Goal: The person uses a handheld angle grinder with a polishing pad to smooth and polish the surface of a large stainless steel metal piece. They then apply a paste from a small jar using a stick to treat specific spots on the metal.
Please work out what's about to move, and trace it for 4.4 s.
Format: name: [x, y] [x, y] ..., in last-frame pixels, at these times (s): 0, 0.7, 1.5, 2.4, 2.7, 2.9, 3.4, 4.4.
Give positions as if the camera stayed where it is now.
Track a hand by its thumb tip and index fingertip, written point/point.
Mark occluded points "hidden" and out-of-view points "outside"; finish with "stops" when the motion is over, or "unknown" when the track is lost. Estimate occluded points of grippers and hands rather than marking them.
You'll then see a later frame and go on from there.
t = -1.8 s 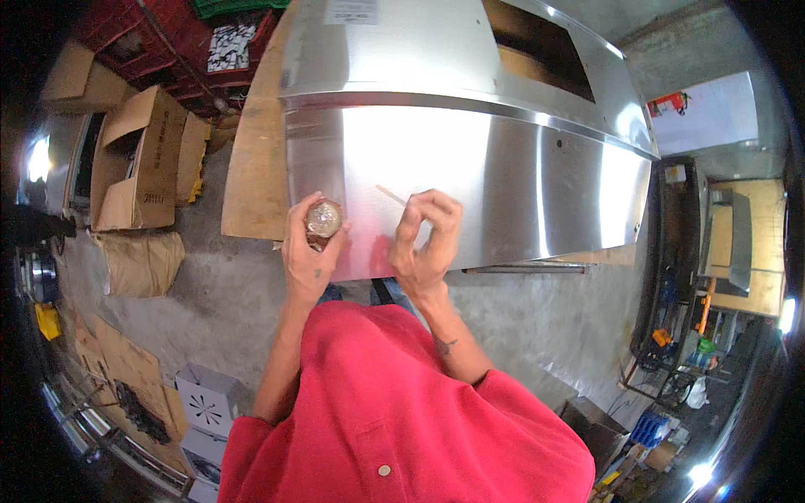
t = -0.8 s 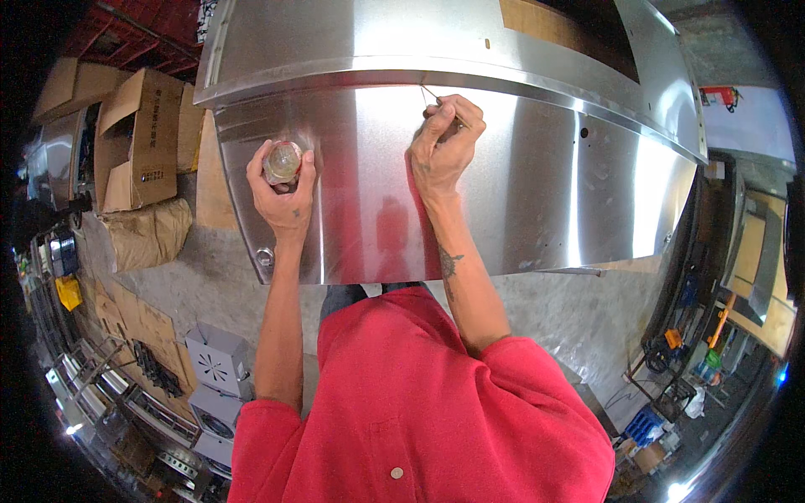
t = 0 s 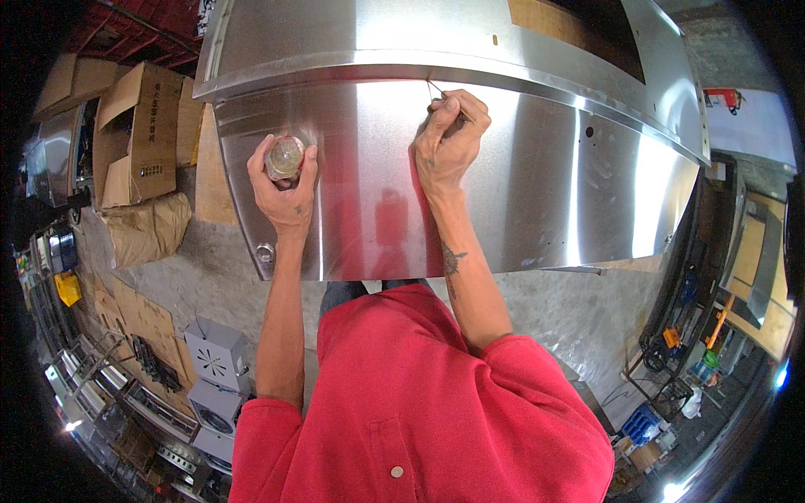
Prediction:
small glass jar of paste: [284, 158] [287, 163] [386, 179] [442, 133] [435, 132] [437, 133] [438, 134] [490, 170]
thin wooden stick: [443, 93] [444, 135] [425, 187] [605, 138] [596, 126] [594, 124] [596, 124] [572, 207]
left hand: [312, 151]/[268, 136] [316, 156]/[267, 146] [401, 192]/[373, 154] [465, 142]/[431, 109] [459, 137]/[422, 109] [459, 138]/[422, 109] [461, 139]/[423, 110] [503, 183]/[485, 144]
right hand: [443, 102]/[450, 98] [444, 142]/[451, 135] [423, 192]/[433, 186] [608, 144]/[609, 145] [599, 131]/[600, 132] [597, 130]/[598, 131] [598, 130]/[598, 131] [577, 212]/[580, 208]

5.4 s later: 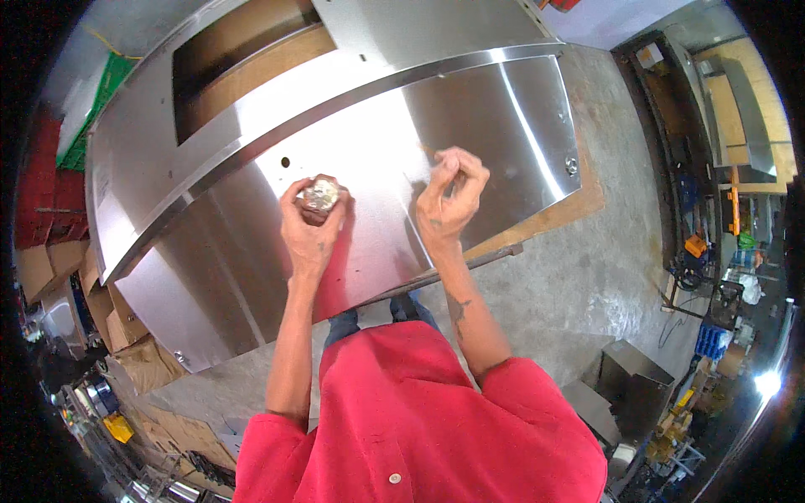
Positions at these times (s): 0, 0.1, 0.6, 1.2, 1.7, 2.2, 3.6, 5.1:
small glass jar of paste: [318, 197] [319, 186] [319, 181] [321, 182] [322, 182] [367, 183] [433, 130] [429, 132]
thin wooden stick: [447, 158] [457, 124] [463, 86] [461, 84] [469, 87] [441, 170] [566, 86] [551, 68]
left hand: [341, 198]/[304, 179] [343, 186]/[304, 169] [342, 178]/[301, 164] [342, 179]/[304, 164] [343, 179]/[304, 163] [381, 193]/[348, 162] [453, 132]/[419, 114] [446, 134]/[416, 114]
right hand: [443, 160]/[449, 158] [462, 130]/[467, 129] [467, 86]/[471, 87] [466, 85]/[467, 85] [474, 88]/[476, 89] [450, 170]/[453, 165] [571, 86]/[570, 88] [556, 70]/[555, 71]

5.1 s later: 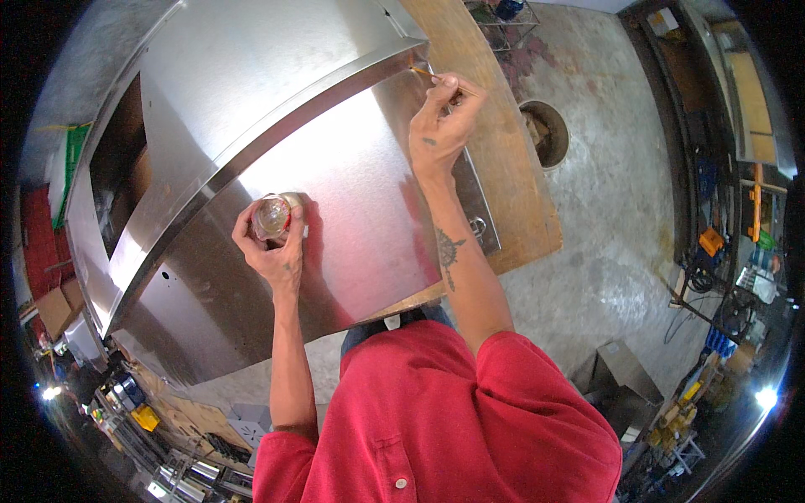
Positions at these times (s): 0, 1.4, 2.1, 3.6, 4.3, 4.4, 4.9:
small glass jar of paste: [272, 219] [391, 223] [362, 175] [364, 179] [389, 174] [414, 188] [427, 269]
thin wooden stick: [438, 79] [486, 216] [419, 60] [409, 60] [503, 126] [508, 158] [534, 240]
left hand: [296, 211]/[252, 205] [415, 232]/[369, 207] [383, 163]/[338, 163] [381, 165]/[338, 165] [416, 165]/[367, 156] [434, 190]/[389, 176] [449, 270]/[410, 259]
right hand: [444, 81]/[449, 80] [498, 214]/[494, 206] [431, 56]/[421, 63] [421, 55]/[409, 65] [512, 123]/[506, 127] [522, 152]/[515, 154] [540, 240]/[536, 236]

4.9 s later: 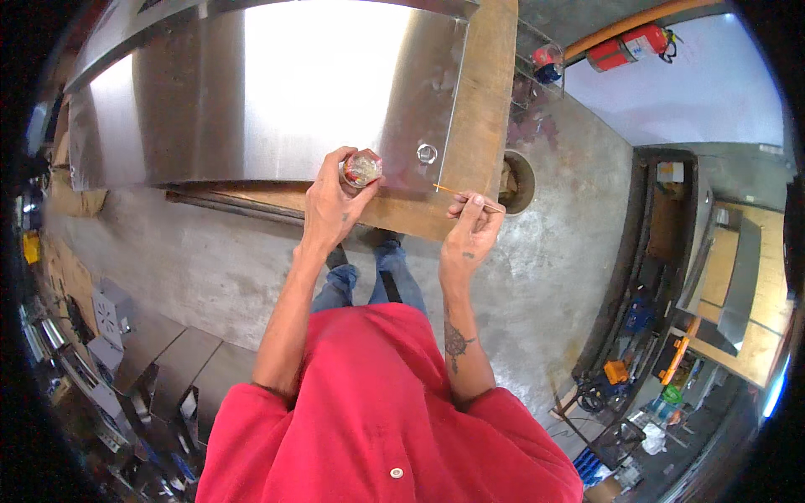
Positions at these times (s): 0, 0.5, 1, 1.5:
small glass jar of paste: [361, 170] [402, 210] [350, 140] [354, 127]
thin wooden stick: [468, 197] [431, 207] [450, 187] [449, 185]
left hand: [379, 183]/[353, 151] [414, 218]/[391, 190] [380, 149]/[342, 125] [383, 120]/[348, 98]
right hand: [474, 197]/[471, 198] [428, 207]/[431, 203] [459, 188]/[460, 184] [450, 183]/[454, 179]

